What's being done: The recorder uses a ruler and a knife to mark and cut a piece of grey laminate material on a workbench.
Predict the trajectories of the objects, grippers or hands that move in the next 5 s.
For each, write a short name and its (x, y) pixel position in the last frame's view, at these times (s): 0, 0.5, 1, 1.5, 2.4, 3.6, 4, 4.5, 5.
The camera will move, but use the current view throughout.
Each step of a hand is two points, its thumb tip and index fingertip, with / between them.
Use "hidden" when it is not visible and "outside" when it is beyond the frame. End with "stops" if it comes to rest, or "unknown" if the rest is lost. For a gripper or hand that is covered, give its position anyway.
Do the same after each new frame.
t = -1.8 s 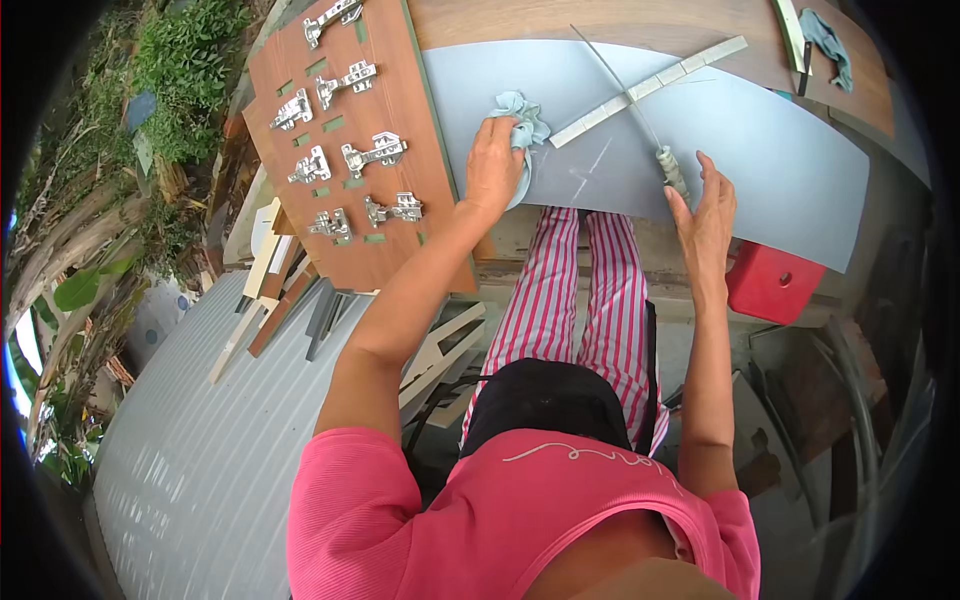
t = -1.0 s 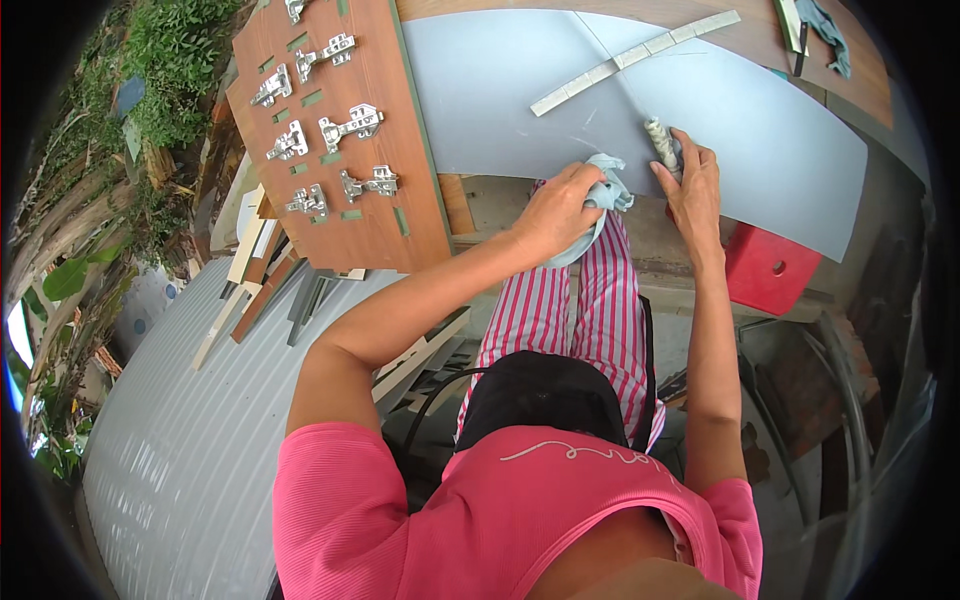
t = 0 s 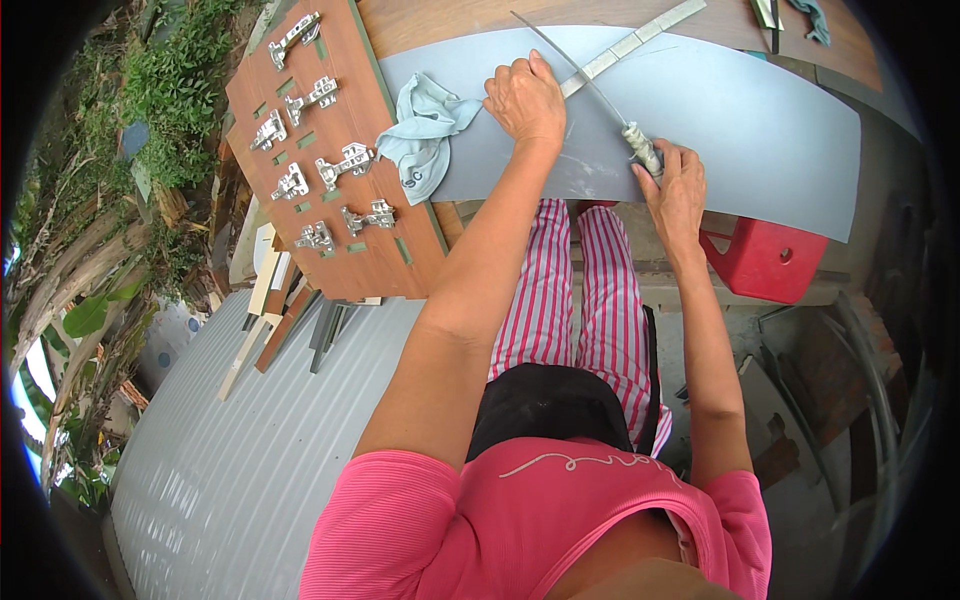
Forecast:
saw blade knife with cloth-wrapped handle: (612, 111) (618, 122) (609, 112) (610, 109) (619, 111) (633, 153) (632, 149) (621, 135) (614, 124)
left hand: (540, 57)/(535, 74) (540, 61)/(540, 82) (543, 64)/(547, 90) (542, 60)/(548, 88) (550, 59)/(555, 86) unknown
right hand: (640, 168)/(659, 137) (646, 179)/(657, 164) (637, 168)/(651, 159) (637, 166)/(649, 157) (641, 166)/(654, 156) (655, 203)/(667, 198) (656, 191)/(660, 173) (643, 168)/(643, 167) (638, 159)/(639, 155)

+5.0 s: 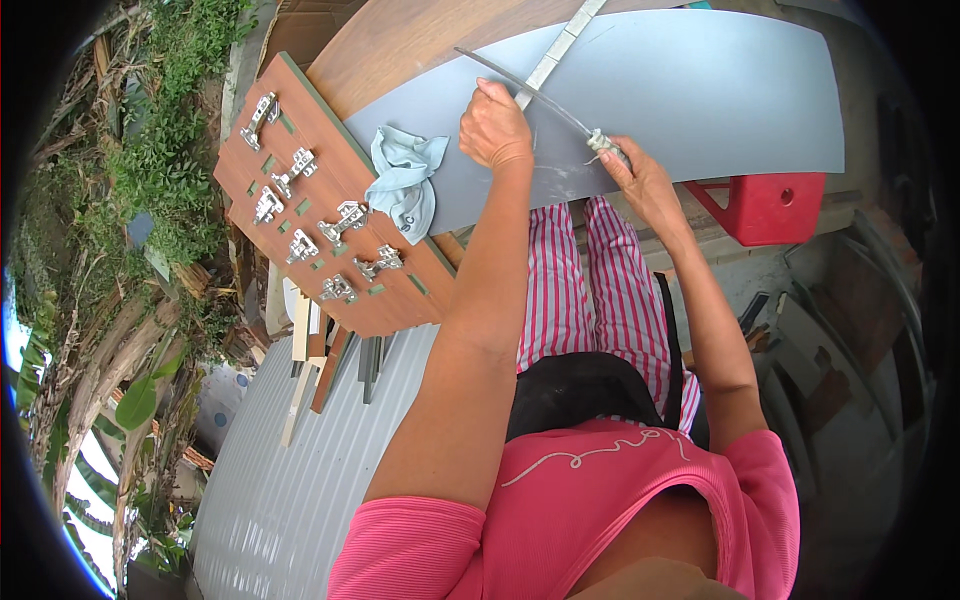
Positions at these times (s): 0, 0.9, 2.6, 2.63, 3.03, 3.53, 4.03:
saw blade knife with cloth-wrapped handle: (574, 122) (596, 140) (588, 133) (577, 124) (608, 155) (597, 140) (598, 147)
right hand: (603, 152)/(607, 143) (612, 162)/(622, 158) (615, 158)/(626, 148) (602, 148)/(613, 139) (618, 171)/(628, 162) (603, 156)/(617, 149) (610, 167)/(617, 183)

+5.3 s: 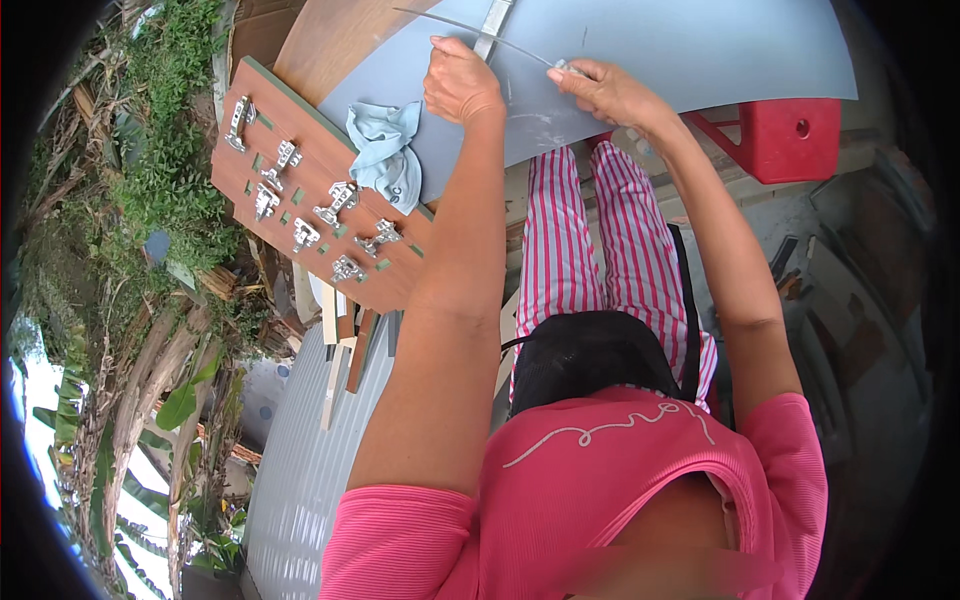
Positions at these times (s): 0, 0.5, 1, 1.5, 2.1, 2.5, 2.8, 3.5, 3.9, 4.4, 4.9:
saw blade knife with cloth-wrapped handle: (542, 60) (544, 66) (568, 73) (567, 75) (539, 64) (534, 73) (541, 76) (530, 67) (543, 77) stops
right hand: (548, 77)/(562, 84) (559, 86)/(572, 98) (572, 88)/(585, 101) (569, 96)/(586, 91) (541, 79)/(563, 84) (537, 92)/(558, 87) (547, 90)/(565, 95) (538, 81)/(553, 83) (553, 93)/(566, 90) (553, 90)/(566, 85) (547, 86)/(562, 83)

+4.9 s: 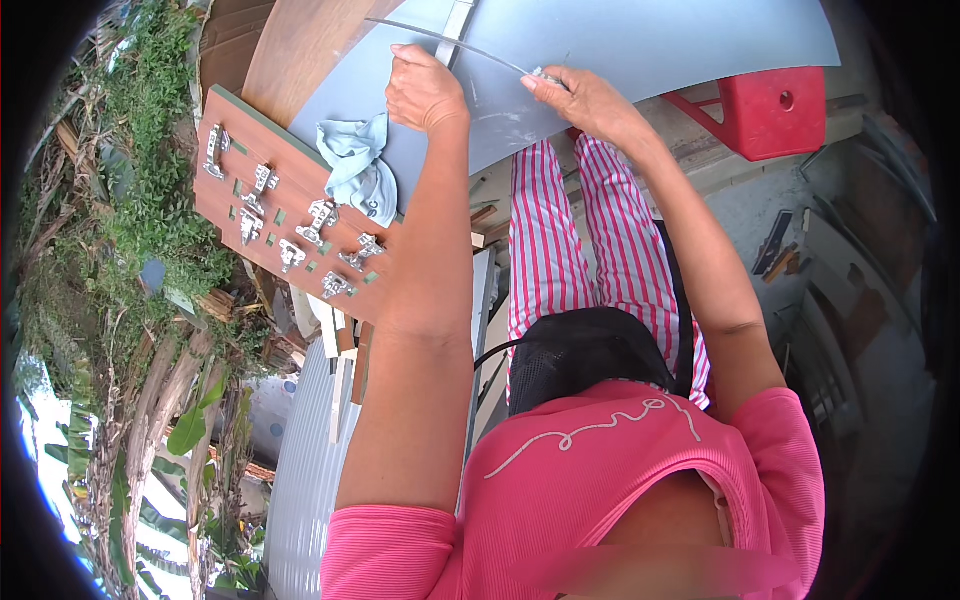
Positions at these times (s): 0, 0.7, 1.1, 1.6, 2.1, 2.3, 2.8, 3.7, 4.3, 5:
saw blade knife with cloth-wrapped handle: (519, 69) (529, 72) (539, 80) (531, 74) (527, 73) (517, 68) (516, 70) (523, 74) (531, 72) (529, 68)
right hand: (523, 81)/(540, 78) (533, 86)/(550, 86) (540, 96)/(562, 89) (537, 93)/(558, 85) (531, 87)/(548, 84) (521, 84)/(540, 78) (519, 83)/(541, 79) (528, 85)/(544, 83) (533, 90)/(549, 86) (533, 84)/(553, 86)

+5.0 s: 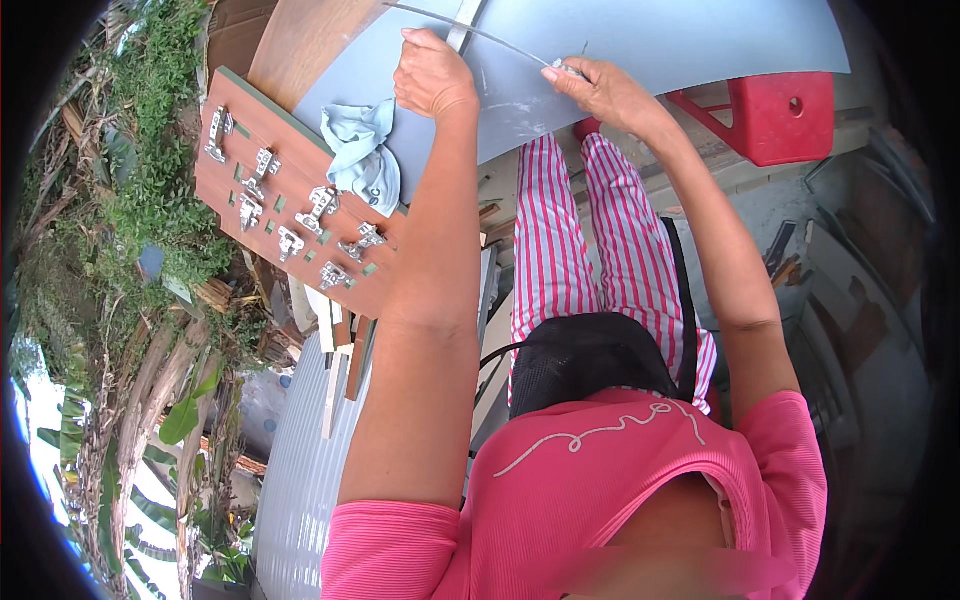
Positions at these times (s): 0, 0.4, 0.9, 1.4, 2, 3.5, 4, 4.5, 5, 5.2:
right hand: (545, 75)/(564, 81) (538, 68)/(556, 80) (540, 71)/(555, 83) (548, 80)/(561, 84) (552, 85)/(565, 90) (636, 115)/(640, 110) (671, 167)/(667, 158) (664, 187)/(662, 176) (664, 186)/(666, 182) (671, 183)/(673, 182)

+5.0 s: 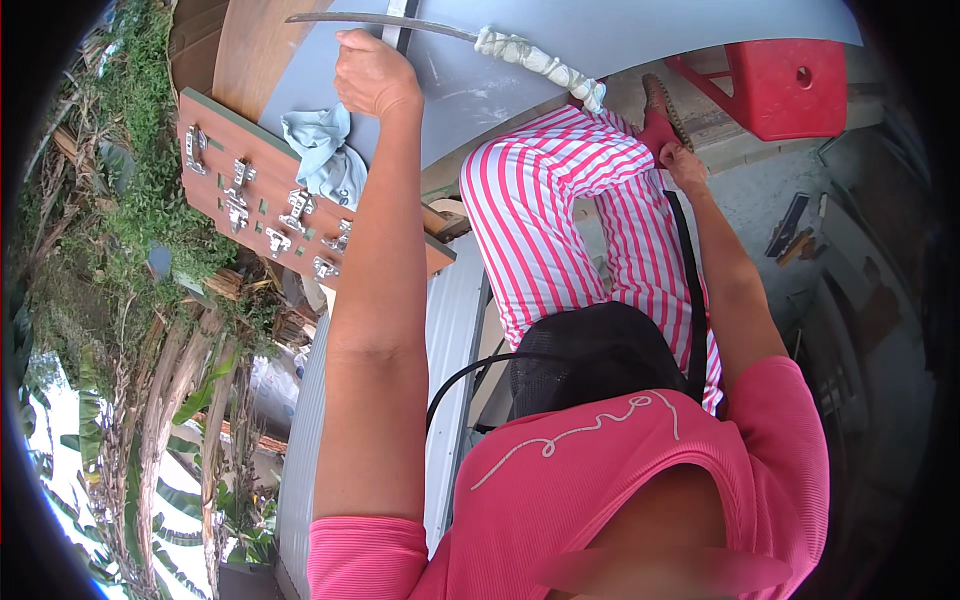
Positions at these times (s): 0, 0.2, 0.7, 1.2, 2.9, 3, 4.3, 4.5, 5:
saw blade knife with cloth-wrapped handle: (475, 39) (475, 39) (475, 39) (475, 39) (472, 40) (446, 28) (522, 53) (462, 28) (469, 32)
left hand: (340, 35)/(373, 54) (339, 35)/(372, 53) (342, 34)/(374, 52) (348, 33)/(377, 46) (357, 31)/(393, 47) stops
right hand: (664, 159)/(666, 154) (672, 155)/(674, 154) (689, 131)/(689, 138) (684, 113)/(688, 125) (512, 59)/(529, 46) (483, 48)/(501, 35) (541, 69)/(555, 53) (482, 45)/(498, 29) (494, 53)/(513, 39)

